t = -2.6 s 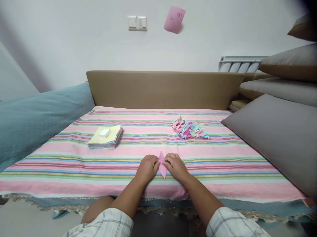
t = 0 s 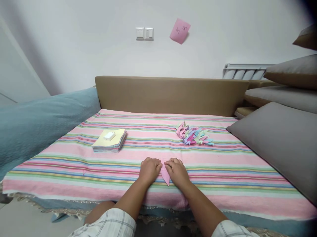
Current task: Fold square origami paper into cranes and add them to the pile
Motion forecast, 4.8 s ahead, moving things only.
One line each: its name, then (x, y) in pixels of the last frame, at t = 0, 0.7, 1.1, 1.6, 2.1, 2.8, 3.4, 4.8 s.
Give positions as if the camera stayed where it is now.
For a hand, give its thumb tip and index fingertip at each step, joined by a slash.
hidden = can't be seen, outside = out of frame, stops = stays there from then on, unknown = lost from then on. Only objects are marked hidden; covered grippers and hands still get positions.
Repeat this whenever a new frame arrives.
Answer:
pink origami paper crane: (164, 171) (165, 172) (165, 172) (165, 168) (166, 163) (164, 174) (164, 177) (164, 166)
left hand: (161, 164)/(162, 168) (162, 169)/(164, 168) (160, 168)/(160, 161) (162, 165)/(158, 157) (165, 164)/(165, 161) (161, 168)/(161, 162) (157, 179)/(164, 172) (162, 170)/(160, 176)
right hand: (167, 165)/(164, 164) (167, 166)/(165, 165) (168, 166)/(166, 163) (167, 164)/(167, 159) (167, 165)/(166, 161) (166, 168)/(163, 167) (171, 178)/(165, 175) (166, 169)/(167, 173)

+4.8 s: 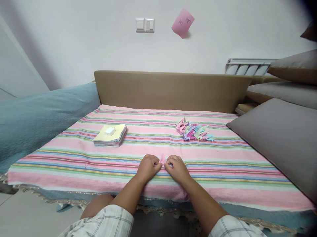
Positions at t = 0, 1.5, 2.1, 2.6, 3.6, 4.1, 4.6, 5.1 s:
left hand: (161, 164)/(160, 170) (161, 165)/(161, 162) (161, 164)/(161, 162) (161, 165)/(162, 159) (161, 166)/(161, 164) (161, 167)/(162, 161) (161, 166)/(160, 159) (163, 162)/(156, 150)
right hand: (166, 163)/(166, 167) (166, 164)/(164, 162) (166, 164)/(164, 161) (165, 164)/(163, 158) (166, 165)/(162, 156) (165, 164)/(163, 155) stops

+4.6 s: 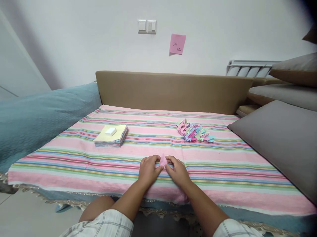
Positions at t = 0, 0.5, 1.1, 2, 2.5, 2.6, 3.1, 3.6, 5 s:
left hand: (162, 167)/(161, 160) (165, 164)/(157, 151) (163, 160)/(159, 158) (167, 167)/(164, 161) (166, 165)/(167, 164) (166, 164)/(166, 163) (165, 163)/(163, 162) (165, 162)/(163, 164) (163, 163)/(164, 165)
right hand: (166, 165)/(164, 159) (166, 162)/(166, 157) (165, 162)/(166, 161) (165, 163)/(164, 160) (167, 160)/(165, 161) (167, 160)/(166, 161) (167, 161)/(164, 160) (167, 161)/(164, 162) (167, 166)/(168, 167)

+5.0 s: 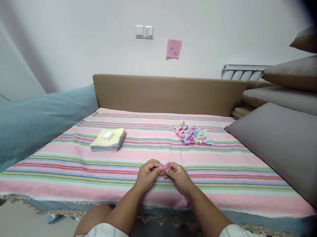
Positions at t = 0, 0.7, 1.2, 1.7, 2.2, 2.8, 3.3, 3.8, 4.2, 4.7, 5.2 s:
left hand: (162, 168)/(163, 169) (162, 166)/(160, 168) (162, 164)/(161, 167) (161, 163)/(160, 165) (163, 165)/(161, 169) (167, 171)/(163, 164) (165, 168)/(163, 168) (167, 171)/(164, 172) (167, 173)/(165, 173) stops
right hand: (166, 171)/(167, 172) (163, 168)/(165, 169) (162, 171)/(164, 172) (161, 172)/(163, 173) (162, 170)/(164, 170) (165, 166)/(167, 170) (167, 167)/(167, 160) stops

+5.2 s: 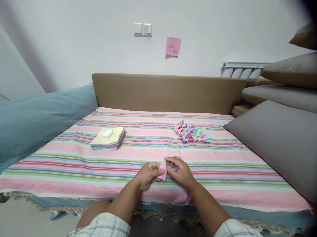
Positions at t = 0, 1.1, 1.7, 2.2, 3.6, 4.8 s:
pink origami paper crane: (163, 170) (163, 170) (161, 167) (160, 166) (162, 160) (161, 164)
left hand: (166, 171)/(164, 171) (167, 169)/(164, 169) (165, 167)/(162, 166) (163, 165)/(160, 166) (163, 165)/(157, 159) (160, 161)/(160, 165)
right hand: (167, 168)/(164, 159) (168, 166)/(168, 169) (167, 167)/(163, 167) (164, 166)/(164, 163) (163, 163)/(165, 167) (165, 163)/(162, 165)

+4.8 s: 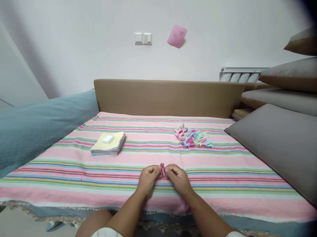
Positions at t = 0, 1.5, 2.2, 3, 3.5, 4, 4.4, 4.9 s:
left hand: (161, 167)/(161, 171) (162, 165)/(161, 165) (163, 165)/(164, 175) (163, 163)/(164, 173) (158, 159)/(165, 168) (157, 159)/(166, 168) (162, 161)/(166, 168) (164, 162)/(165, 169)
right hand: (166, 169)/(164, 171) (166, 165)/(164, 165) (166, 166)/(164, 171) (166, 165)/(166, 173) stops

